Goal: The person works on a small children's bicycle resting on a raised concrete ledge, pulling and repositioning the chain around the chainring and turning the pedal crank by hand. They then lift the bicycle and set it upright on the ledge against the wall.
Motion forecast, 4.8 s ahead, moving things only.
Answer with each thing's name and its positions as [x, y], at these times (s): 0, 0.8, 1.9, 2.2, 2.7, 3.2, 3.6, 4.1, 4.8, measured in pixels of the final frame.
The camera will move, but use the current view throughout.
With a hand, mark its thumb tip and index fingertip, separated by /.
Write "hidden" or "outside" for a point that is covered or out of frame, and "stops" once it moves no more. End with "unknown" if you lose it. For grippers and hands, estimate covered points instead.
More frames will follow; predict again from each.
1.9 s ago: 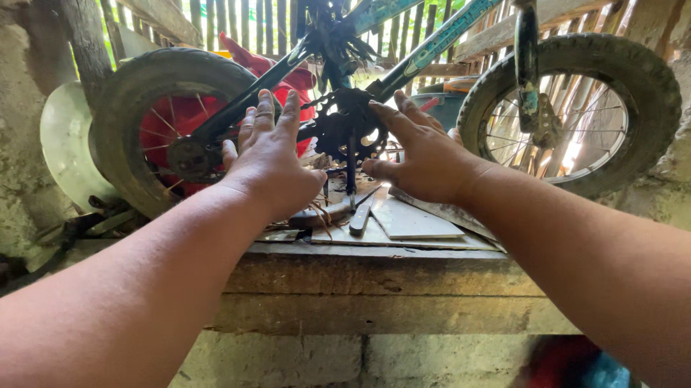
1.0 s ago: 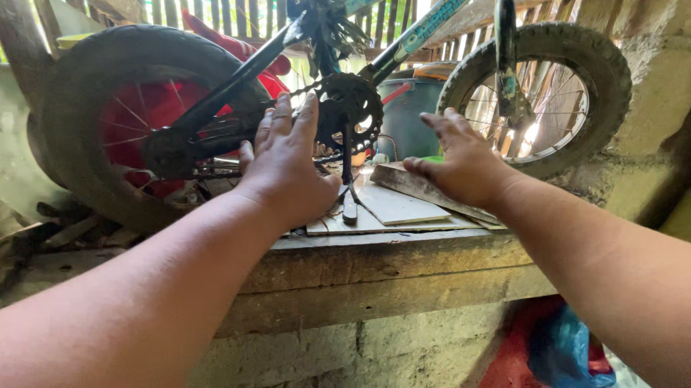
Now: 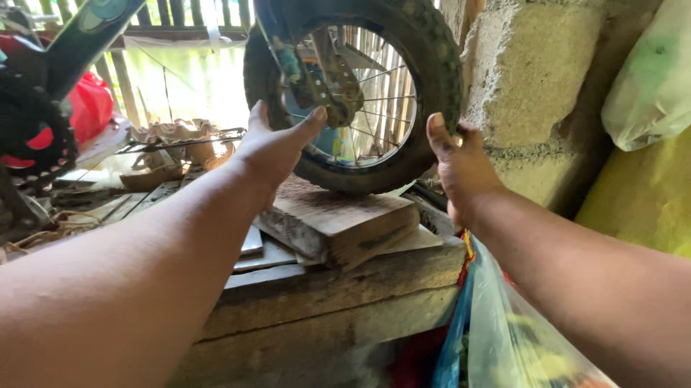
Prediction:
small teal children's bicycle: [270, 70] [295, 76] [295, 82] [296, 78] [298, 78] [295, 80] [291, 75] [289, 79] [328, 111]
left hand: [325, 112]/[259, 104] [283, 56]/[268, 53] [283, 62]/[268, 66] [288, 61]/[263, 60] [297, 62]/[276, 62] [294, 77]/[264, 70] [296, 78]/[263, 67] [265, 45]/[264, 60] [284, 120]/[288, 142]
right hand: [434, 116]/[456, 123] [396, 136]/[408, 130] [392, 135]/[404, 123] [397, 137]/[415, 127] [404, 126]/[434, 111] [403, 123]/[445, 93] [409, 113]/[444, 89] [401, 126]/[438, 114] [383, 162]/[397, 155]

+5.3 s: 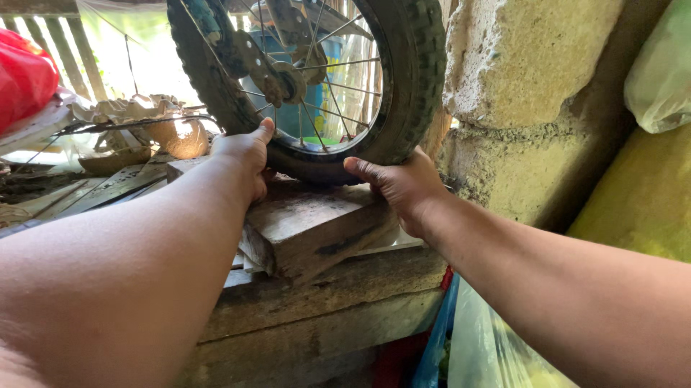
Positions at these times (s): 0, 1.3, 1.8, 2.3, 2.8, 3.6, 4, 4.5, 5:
left hand: [267, 116]/[244, 139] [266, 115]/[250, 152] [264, 115]/[246, 150] [263, 115]/[246, 147] [262, 115]/[248, 144] [266, 118]/[241, 149] [265, 117]/[233, 150] [268, 114]/[247, 145] [266, 118]/[244, 148]
right hand: [349, 162]/[357, 152] [349, 169]/[355, 162] [351, 166]/[360, 164] stops

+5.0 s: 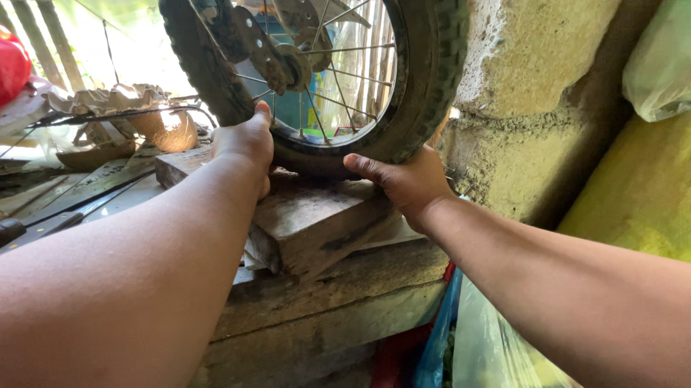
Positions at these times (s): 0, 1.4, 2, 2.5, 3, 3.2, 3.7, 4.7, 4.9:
small teal children's bicycle: [294, 67] [291, 69] [293, 69] [294, 67] [293, 68] [294, 67] [290, 69] outside outside
left hand: [260, 103]/[236, 134] [259, 103]/[233, 137] [257, 101]/[238, 132] [259, 98]/[236, 130] [256, 103]/[226, 135] [256, 99]/[230, 130] [259, 99]/[246, 134] [248, 124]/[196, 111] [234, 135]/[173, 110]
right hand: [350, 162]/[360, 152] [351, 163]/[359, 155] [349, 155]/[364, 161] [354, 153]/[362, 151] [353, 157]/[362, 156] [352, 157]/[360, 152] [350, 158]/[357, 154] [367, 163]/[391, 141] [360, 186]/[400, 174]

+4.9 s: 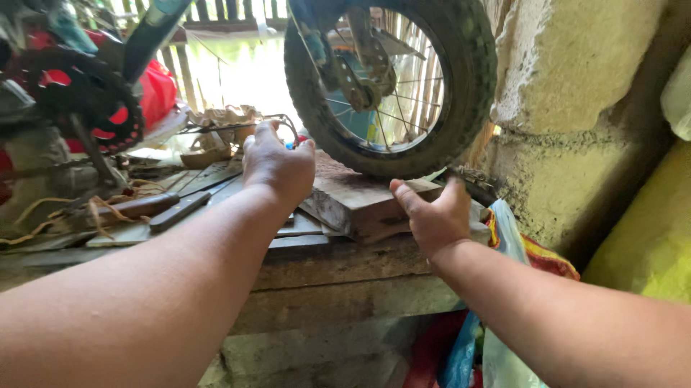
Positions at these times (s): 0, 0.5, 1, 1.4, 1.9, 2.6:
left hand: [309, 142]/[270, 125] [230, 186]/[168, 113] unknown
right hand: [395, 184]/[429, 179] [291, 202]/[337, 173] outside unknown

